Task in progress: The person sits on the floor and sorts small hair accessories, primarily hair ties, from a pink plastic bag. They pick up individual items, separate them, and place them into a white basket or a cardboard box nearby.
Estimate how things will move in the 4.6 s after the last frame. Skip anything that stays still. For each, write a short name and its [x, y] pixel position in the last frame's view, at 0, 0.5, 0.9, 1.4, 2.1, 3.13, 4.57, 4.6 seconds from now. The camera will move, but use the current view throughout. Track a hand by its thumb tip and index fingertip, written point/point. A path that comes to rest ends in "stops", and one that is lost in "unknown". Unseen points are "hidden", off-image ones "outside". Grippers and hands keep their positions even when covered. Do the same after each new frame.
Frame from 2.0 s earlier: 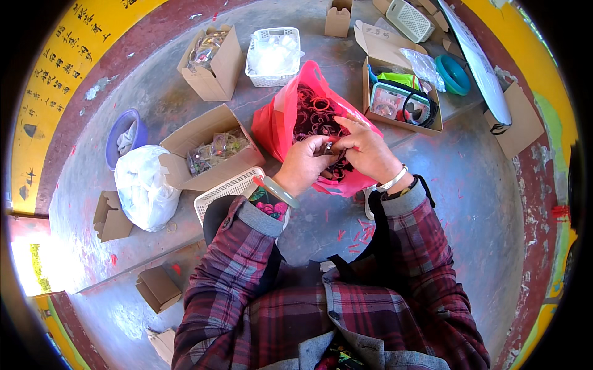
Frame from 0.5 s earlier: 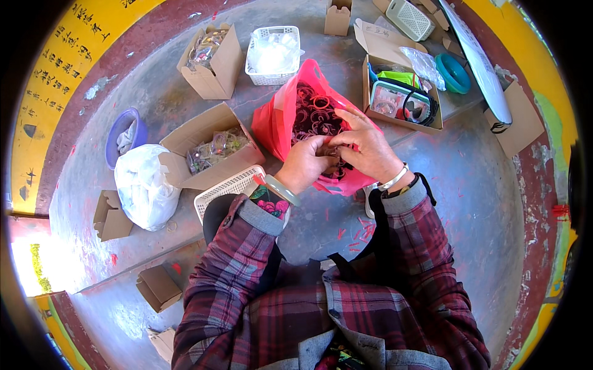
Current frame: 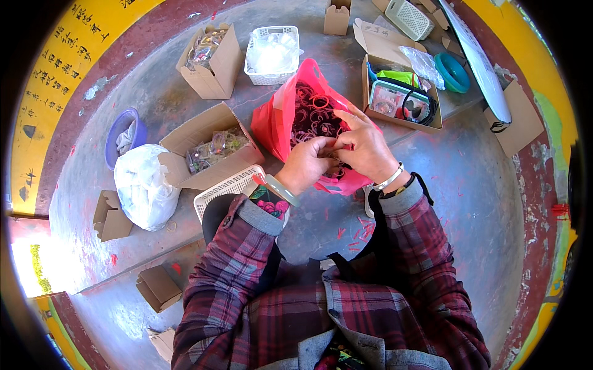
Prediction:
clear pouch containing a hair tie with a yellow charm: [332, 154] [334, 156] [331, 121] [314, 129] [314, 132] [309, 130] [350, 113] [349, 119]
left hand: [337, 162]/[342, 144] [336, 152]/[336, 138] [299, 121]/[311, 114] [296, 120]/[308, 112] [313, 125]/[317, 115] [311, 125]/[320, 118] [314, 124]/[313, 110] [317, 126]/[315, 111]
right hand: [342, 151]/[339, 148] [344, 150]/[342, 147] [356, 115]/[354, 116] [334, 128]/[333, 124] [331, 132]/[331, 126] [316, 154]/[316, 123] [359, 112]/[357, 113] [359, 114]/[357, 115]

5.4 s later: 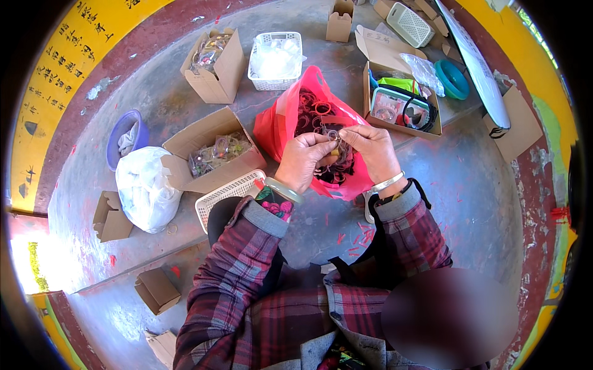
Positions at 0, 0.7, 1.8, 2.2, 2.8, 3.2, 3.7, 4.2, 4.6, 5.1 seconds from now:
left hand: [330, 142]/[332, 141] [323, 134]/[333, 131] [317, 134]/[331, 133] [324, 140]/[336, 138] [329, 142]/[340, 138] [328, 142]/[338, 137] [326, 141]/[335, 137] [323, 151]/[331, 141] stops
right hand: [343, 134]/[340, 133] [337, 138]/[335, 137] [345, 133]/[341, 135] [337, 141]/[335, 131] [351, 128]/[354, 116] [349, 132]/[344, 132] [337, 144]/[335, 134] [336, 153]/[336, 145] [335, 152]/[337, 148] [336, 154]/[338, 150]

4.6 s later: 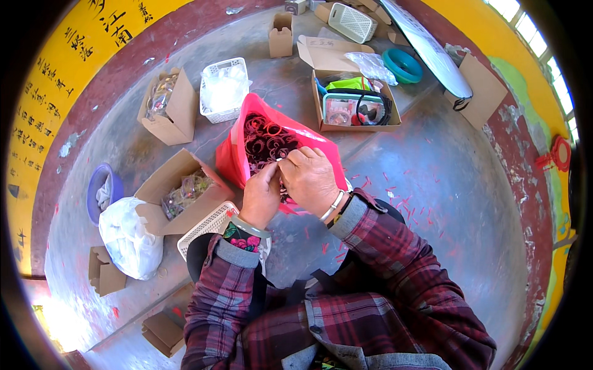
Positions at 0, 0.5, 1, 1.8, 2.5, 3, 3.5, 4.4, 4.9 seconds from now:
thin red adhesive backing strip: hidden hidden hidden hidden hidden hidden hidden [290, 158] [342, 140]
left hand: [277, 174]/[282, 164] [278, 174]/[284, 163] [279, 174]/[283, 164] [278, 169]/[282, 162] [278, 164]/[281, 156] [281, 172]/[284, 156] [282, 169]/[283, 157] [282, 166]/[285, 159] [267, 160]/[276, 155]
right hand: [286, 172]/[287, 168] [288, 174]/[289, 170] [288, 174]/[289, 170] [287, 166]/[285, 160] [285, 167]/[286, 159] [288, 162]/[289, 158] [288, 165]/[288, 160] [295, 160]/[293, 159] [351, 140]/[347, 142]

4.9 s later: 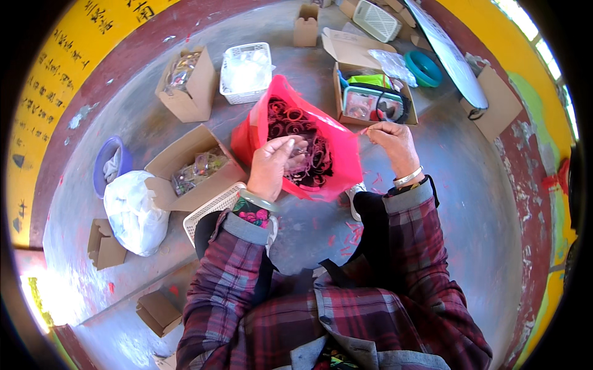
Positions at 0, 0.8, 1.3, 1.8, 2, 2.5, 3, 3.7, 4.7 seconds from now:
clear pouch containing a hair tie with a yellow charm: [296, 155] [300, 162] [301, 165] [301, 161] [300, 163] [302, 165] [303, 160] [311, 163] [310, 169]
left hand: [288, 142]/[298, 138] [290, 146]/[297, 142] [291, 146]/[299, 142] [291, 145]/[299, 141] [291, 146]/[299, 142] [293, 146]/[303, 142] [292, 143]/[303, 139] [304, 149]/[309, 149] [296, 150]/[307, 149]
right hand: [372, 132]/[368, 134] [412, 233]/[416, 237] [431, 233]/[420, 239] [438, 234]/[428, 235] [440, 228]/[430, 227] [456, 193]/[435, 189] [337, 150]/[332, 141] [320, 150]/[317, 143] [324, 155]/[314, 152]

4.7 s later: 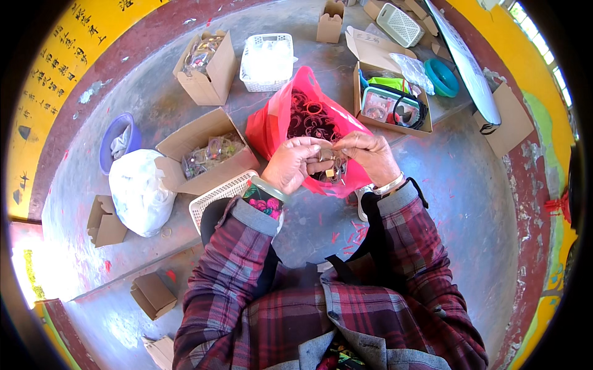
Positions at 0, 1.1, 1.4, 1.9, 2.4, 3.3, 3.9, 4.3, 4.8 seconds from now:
left hand: [318, 143]/[328, 143] [324, 141]/[329, 141] [321, 137]/[328, 138] [330, 153]/[331, 148] [326, 154]/[326, 152] [328, 146]/[330, 148] [326, 147]/[327, 147] stops
right hand: [344, 151]/[335, 147] [339, 144]/[338, 143] [343, 141]/[341, 143] [340, 148]/[339, 146] [341, 150]/[341, 148] [343, 144]/[341, 142] [342, 145]/[339, 146] [345, 143]/[342, 145] [351, 141]/[347, 141]

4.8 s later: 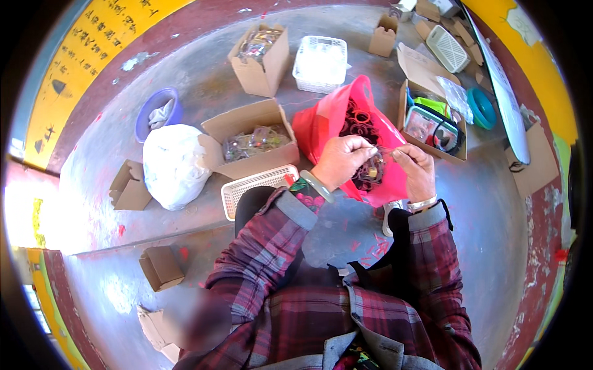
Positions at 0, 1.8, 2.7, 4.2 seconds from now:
left hand: [372, 150]/[372, 154] [250, 205]/[248, 208] [282, 195]/[272, 185] [279, 188]/[274, 187]
right hand: [396, 154]/[392, 153] [390, 157]/[384, 163] [375, 167]/[370, 173] [348, 193]/[350, 194]

